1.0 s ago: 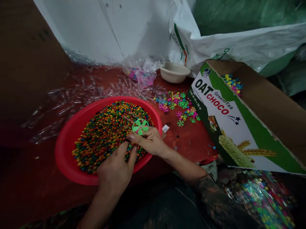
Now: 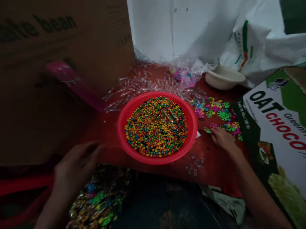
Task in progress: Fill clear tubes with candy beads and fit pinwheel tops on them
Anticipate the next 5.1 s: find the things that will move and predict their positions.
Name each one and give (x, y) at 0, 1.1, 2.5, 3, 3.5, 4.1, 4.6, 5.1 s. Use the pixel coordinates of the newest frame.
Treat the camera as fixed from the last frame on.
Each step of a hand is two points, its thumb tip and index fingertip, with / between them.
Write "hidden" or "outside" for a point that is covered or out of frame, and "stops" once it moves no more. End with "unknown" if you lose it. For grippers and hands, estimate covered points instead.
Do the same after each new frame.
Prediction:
clear tube of candy beads: hidden (172, 124) (169, 144) (170, 137) (169, 129) (163, 135) hidden hidden
green pinwheel top with pink cap: (208, 130) (213, 117) (190, 133) (186, 120) (178, 114) (182, 118) hidden hidden
left hand: (113, 143)/(114, 137) (175, 129)/(175, 130) (173, 145)/(174, 149) (172, 139)/(170, 141) (169, 133)/(165, 135) (168, 136)/(167, 131) unknown
right hand: (213, 134)/(211, 131) (207, 123)/(204, 123) (173, 138)/(177, 138) (173, 123)/(179, 133) (170, 118)/(176, 131) (172, 119)/(177, 133) (170, 133)/(174, 133) (210, 131)/(212, 131)

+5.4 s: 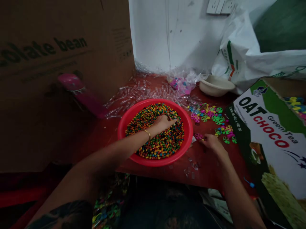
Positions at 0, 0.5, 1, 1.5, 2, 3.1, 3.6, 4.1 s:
clear tube of candy beads: hidden (165, 122) (160, 134) (164, 136) (164, 133) (167, 138) hidden hidden
pink pinwheel top with yellow cap: (199, 137) (210, 133) (171, 129) (165, 122) (154, 127) (182, 125) hidden hidden
left hand: (177, 120)/(170, 125) (170, 127)/(170, 124) (161, 134)/(163, 132) (166, 141)/(170, 131) (165, 139)/(167, 130) (170, 143)/(168, 144) unknown
right hand: (200, 140)/(203, 141) (205, 131)/(204, 130) (177, 126)/(176, 127) (171, 126)/(168, 125) (169, 130)/(167, 127) (172, 125)/(179, 136) (194, 125)/(195, 125) (206, 136)/(210, 136)

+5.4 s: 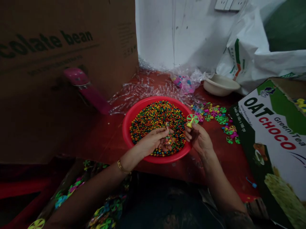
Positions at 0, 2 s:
clear tube of candy beads: (168, 134) (172, 139)
green pinwheel top with yellow cap: (192, 120) (189, 125)
left hand: (170, 130)/(173, 131) (174, 141)/(176, 145)
right hand: (192, 124)/(190, 128) (174, 127)/(180, 134)

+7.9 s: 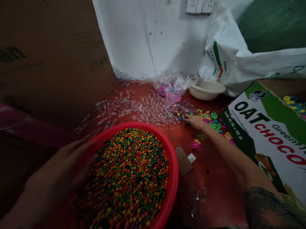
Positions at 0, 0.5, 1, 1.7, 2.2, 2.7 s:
bunch of empty clear tubes: hidden (172, 112) (164, 117) (125, 145) (129, 146) (124, 150)
left hand: (100, 154)/(105, 141) (160, 133)/(165, 129) (167, 138)/(158, 111) (141, 153)/(135, 150) (141, 154)/(137, 149) (134, 154)/(134, 142)
right hand: (188, 122)/(183, 122) (174, 118)/(175, 114) (157, 122)/(160, 116) (165, 119)/(158, 115) (164, 123)/(165, 120) (133, 153)/(124, 146)

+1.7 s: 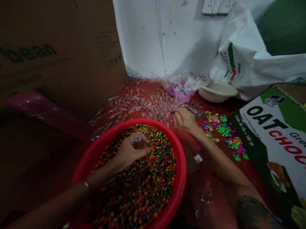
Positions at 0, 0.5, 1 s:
left hand: (151, 148)/(146, 145) (152, 149)/(148, 144) (147, 147)/(146, 137)
right hand: (175, 118)/(168, 114) (174, 122)/(174, 119) (146, 147)/(137, 140)

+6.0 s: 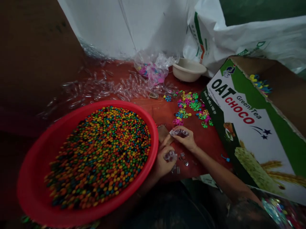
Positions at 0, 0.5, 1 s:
bunch of empty clear tubes: (169, 156) (173, 149) (151, 174)
left hand: (174, 154)/(174, 153) (176, 150)/(177, 148) (153, 174)/(153, 170)
right hand: (173, 136)/(174, 131) (173, 144)/(171, 134) (170, 132)/(169, 124)

